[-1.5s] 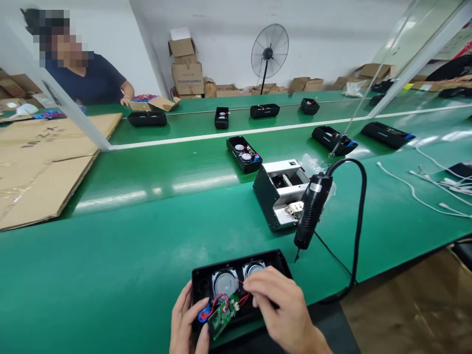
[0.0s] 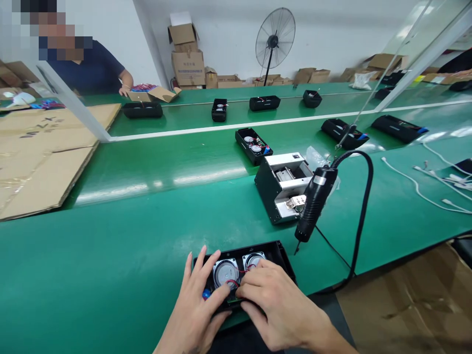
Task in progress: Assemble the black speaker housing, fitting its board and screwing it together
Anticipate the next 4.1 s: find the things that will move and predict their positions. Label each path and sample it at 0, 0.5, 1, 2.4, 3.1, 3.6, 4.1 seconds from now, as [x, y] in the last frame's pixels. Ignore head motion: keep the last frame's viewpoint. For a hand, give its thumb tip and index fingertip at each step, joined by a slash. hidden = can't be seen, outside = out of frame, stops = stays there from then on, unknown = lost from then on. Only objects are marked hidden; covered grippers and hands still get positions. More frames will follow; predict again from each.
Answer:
black speaker housing: [245, 278] [243, 278] [242, 278] [238, 245] [239, 244] [237, 250] [241, 267]
green circuit board: [233, 300] [233, 296] [233, 298] hidden hidden hidden [238, 283]
left hand: [216, 296]/[227, 291] [222, 300]/[226, 295] [231, 304]/[228, 296] [227, 260]/[209, 247] [227, 260]/[212, 250] [226, 269]/[214, 258] [235, 295]/[223, 289]
right hand: [243, 304]/[237, 304] [238, 296]/[237, 300] [241, 307]/[233, 296] [230, 255]/[231, 243] [228, 261]/[230, 245] [227, 268]/[222, 249] [309, 209]/[314, 195]

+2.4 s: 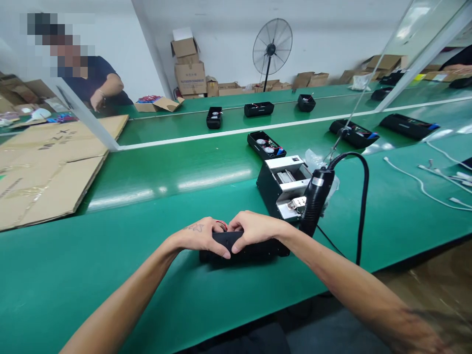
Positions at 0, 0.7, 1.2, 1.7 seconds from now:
black speaker housing: [242, 246] [243, 246] [241, 251] [245, 268]
left hand: [231, 261]/[214, 249] [231, 260]/[218, 252] [231, 270]/[219, 259] [240, 295]/[228, 290]
right hand: [235, 256]/[235, 245] [233, 262]/[235, 247] [232, 269]/[226, 251] [310, 209]/[315, 196]

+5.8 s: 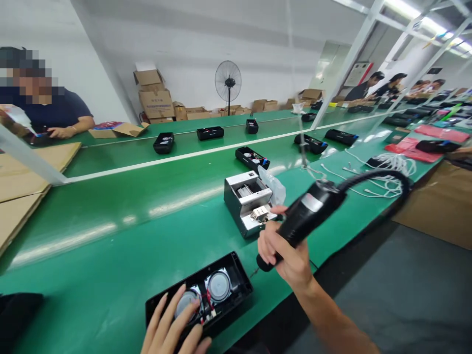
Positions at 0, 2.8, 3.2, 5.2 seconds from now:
black speaker housing: [201, 303] hidden [166, 255] [156, 190]
black electric screwdriver: [299, 222] [267, 221] stops
right hand: [267, 232]/[271, 213] [252, 272]/[249, 265] [247, 267]/[244, 260] unknown

